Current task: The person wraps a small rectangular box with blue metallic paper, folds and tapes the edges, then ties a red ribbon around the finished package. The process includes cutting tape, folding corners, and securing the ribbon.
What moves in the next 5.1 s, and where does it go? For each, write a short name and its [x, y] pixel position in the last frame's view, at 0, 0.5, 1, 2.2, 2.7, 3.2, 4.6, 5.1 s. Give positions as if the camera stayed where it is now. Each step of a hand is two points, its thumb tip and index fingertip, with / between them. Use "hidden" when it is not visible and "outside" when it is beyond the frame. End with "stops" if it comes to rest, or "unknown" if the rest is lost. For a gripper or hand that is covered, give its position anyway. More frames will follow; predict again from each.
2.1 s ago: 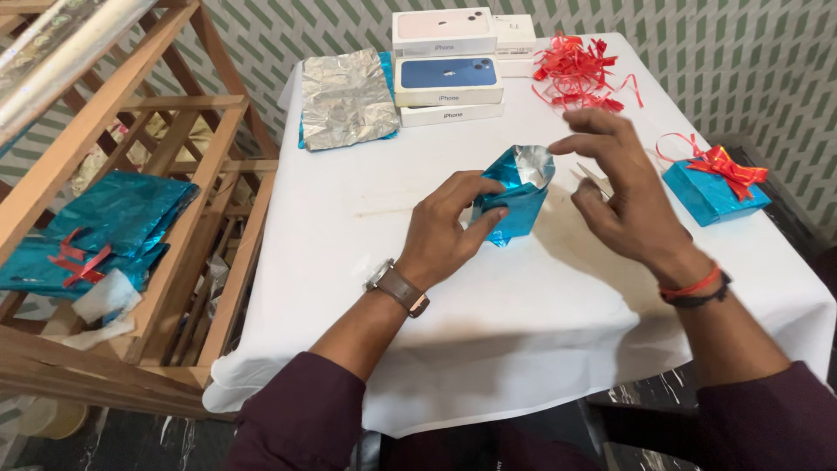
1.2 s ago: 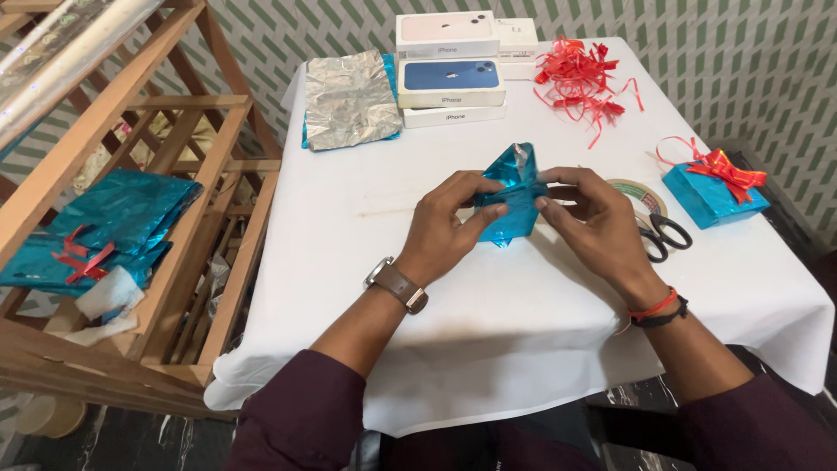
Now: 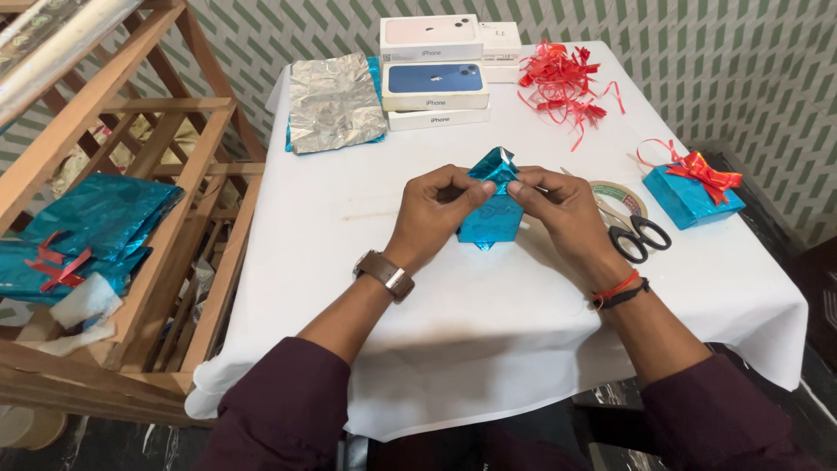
black-handled scissors: [621, 224] [621, 224] [621, 224] [621, 224] [621, 224] [621, 224] [621, 224] [602, 198]
left hand: [489, 191]/[484, 198] [493, 187]/[483, 187] [490, 183]/[490, 181] [496, 209]/[495, 202] [496, 210]/[496, 207] [500, 219]/[494, 194] [494, 216]/[499, 200] [486, 215]/[487, 209]
right hand: [516, 190]/[506, 187] [514, 179]/[513, 151] [515, 178]/[503, 177] [516, 214]/[506, 189] [510, 217]/[513, 168] [501, 224]/[501, 199] [502, 221]/[504, 199] [591, 186]/[609, 168]

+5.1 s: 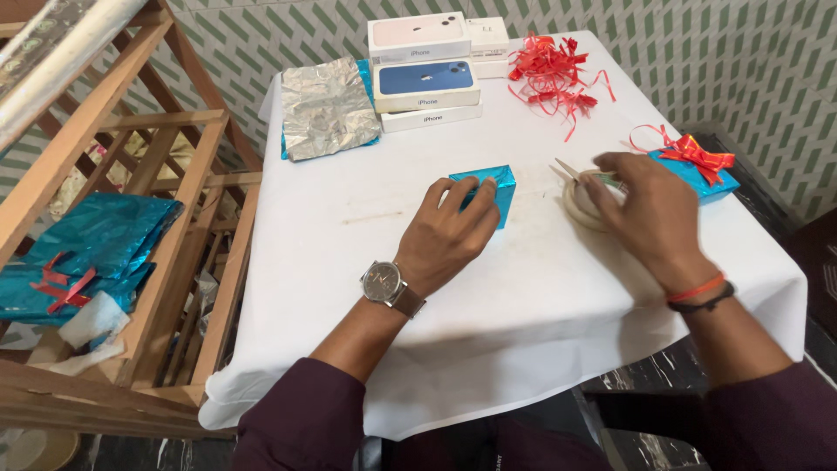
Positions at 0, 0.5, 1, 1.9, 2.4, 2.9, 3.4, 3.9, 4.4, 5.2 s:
black-handled scissors: [595, 192] [612, 182] [574, 228] [567, 244] [649, 203] [605, 200] [591, 192] [533, 295] [526, 276] [580, 230]
roll of clear tape: [596, 200] [596, 200] [563, 189] [540, 214] [534, 224] stops
left hand: [482, 215]/[482, 209] [479, 208]/[486, 201] [492, 210]/[493, 181] [479, 205]/[485, 193] [477, 206]/[490, 192] [483, 208]/[493, 185] [479, 204]/[489, 180] [478, 204]/[493, 180] [478, 207]/[495, 183] [484, 204]/[484, 183]
right hand: [584, 180]/[600, 162] [607, 186]/[613, 176] [558, 236]/[568, 220] [568, 256]/[569, 235] [634, 181]/[616, 200] [595, 192]/[578, 191] [587, 222]/[584, 187] [593, 285]/[523, 330] [577, 261]/[517, 302] [565, 259]/[571, 230]

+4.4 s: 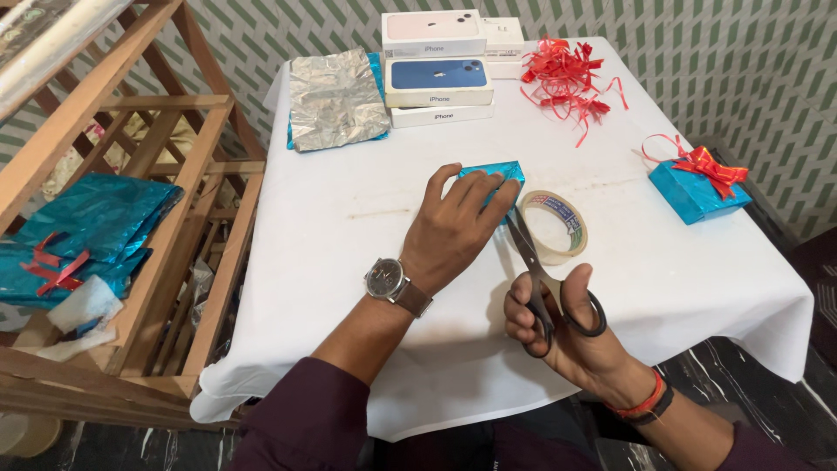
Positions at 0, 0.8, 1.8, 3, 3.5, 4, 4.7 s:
black-handled scissors: [541, 277] [596, 233] [619, 232] [634, 234] stops
roll of clear tape: [551, 226] [553, 229] [607, 212] stops
left hand: [492, 205]/[511, 181] [499, 202]/[501, 181] [501, 210]/[501, 188] [480, 197]/[502, 168] [488, 198]/[494, 156] stops
right hand: [590, 265]/[526, 303] [576, 262]/[583, 233] [618, 242]/[590, 209] [523, 172]/[520, 162] [507, 195]/[500, 179] [509, 201]/[502, 192] [508, 198]/[511, 172]

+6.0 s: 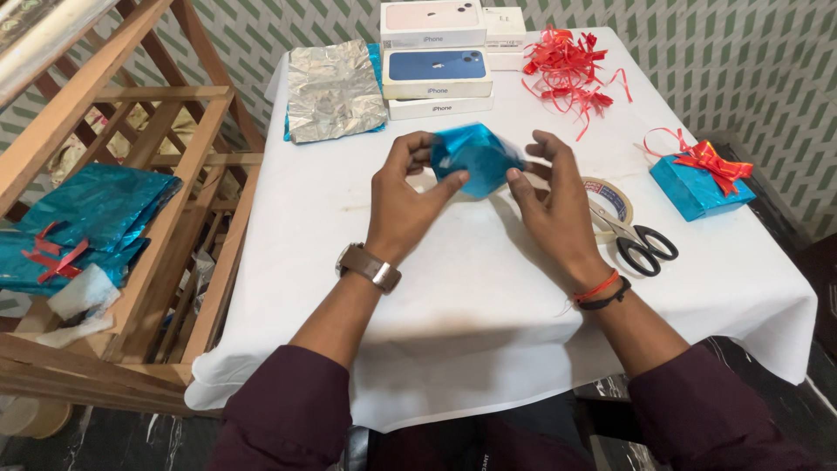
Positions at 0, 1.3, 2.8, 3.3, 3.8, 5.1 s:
small box in blue metallic paper, no bow: [473, 160] [472, 167] [475, 167] [475, 168] [476, 170] [479, 176]
left hand: [465, 177]/[435, 139] [466, 190]/[459, 141] [465, 193]/[470, 147] [459, 190]/[471, 145] [458, 188]/[471, 146] [473, 198]/[498, 167]
right hand: [512, 176]/[536, 137] [478, 211]/[485, 175] [479, 219]/[488, 183] [474, 221]/[490, 185] [484, 206]/[507, 167] [524, 185]/[524, 168]

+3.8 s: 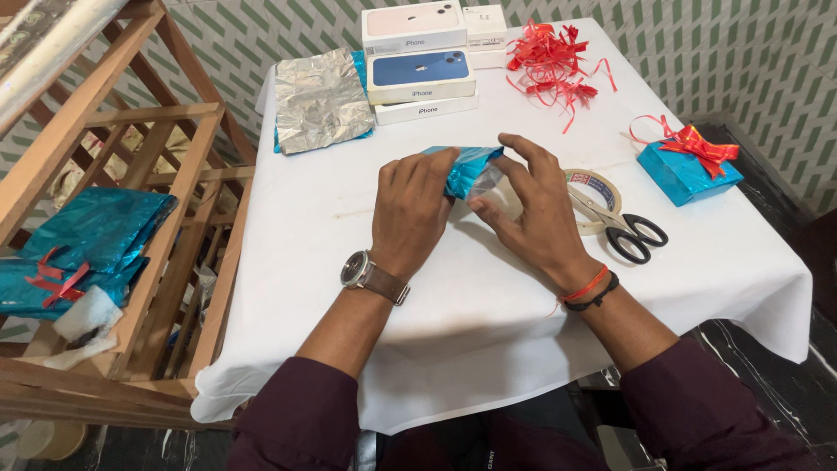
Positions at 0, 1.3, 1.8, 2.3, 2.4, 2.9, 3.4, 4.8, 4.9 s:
small box in blue metallic paper, no bow: [462, 170] [465, 176] [463, 170] [470, 174] [469, 174] [476, 178] [478, 182] [467, 181] [466, 182]
left hand: [445, 190]/[454, 147] [460, 198]/[482, 166] [451, 200]/[463, 151] [469, 207]/[466, 168] [470, 205]/[466, 168] [472, 204]/[468, 166] [478, 207]/[475, 167] [461, 184]/[454, 166] [460, 186]/[456, 165]
right hand: [472, 206]/[492, 166] [512, 182]/[511, 165] [475, 207]/[492, 171] [488, 191]/[492, 183] [490, 188]/[492, 181] [490, 190]/[500, 184] [492, 189]/[496, 184] [493, 187]/[489, 157] [493, 187]/[487, 157]

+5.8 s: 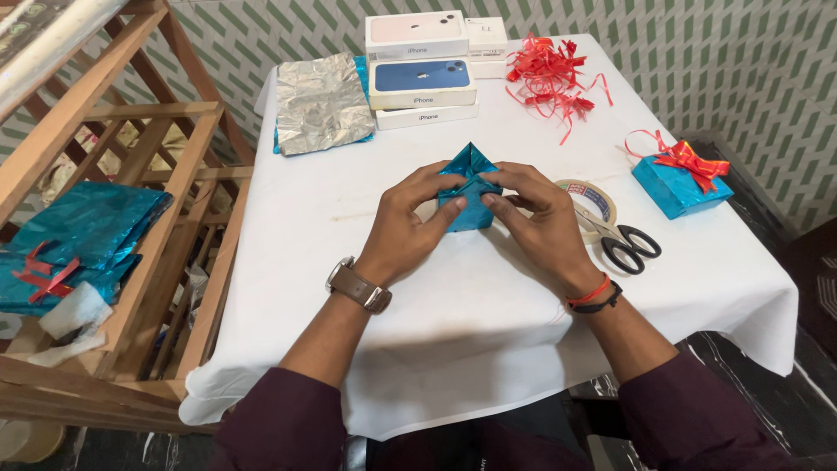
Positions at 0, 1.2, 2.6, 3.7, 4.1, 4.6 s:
left hand: [461, 206]/[463, 184] [455, 172]/[446, 177] [454, 206]/[455, 180] [449, 191]/[427, 152] [438, 185]/[453, 186] [445, 189]/[450, 198]

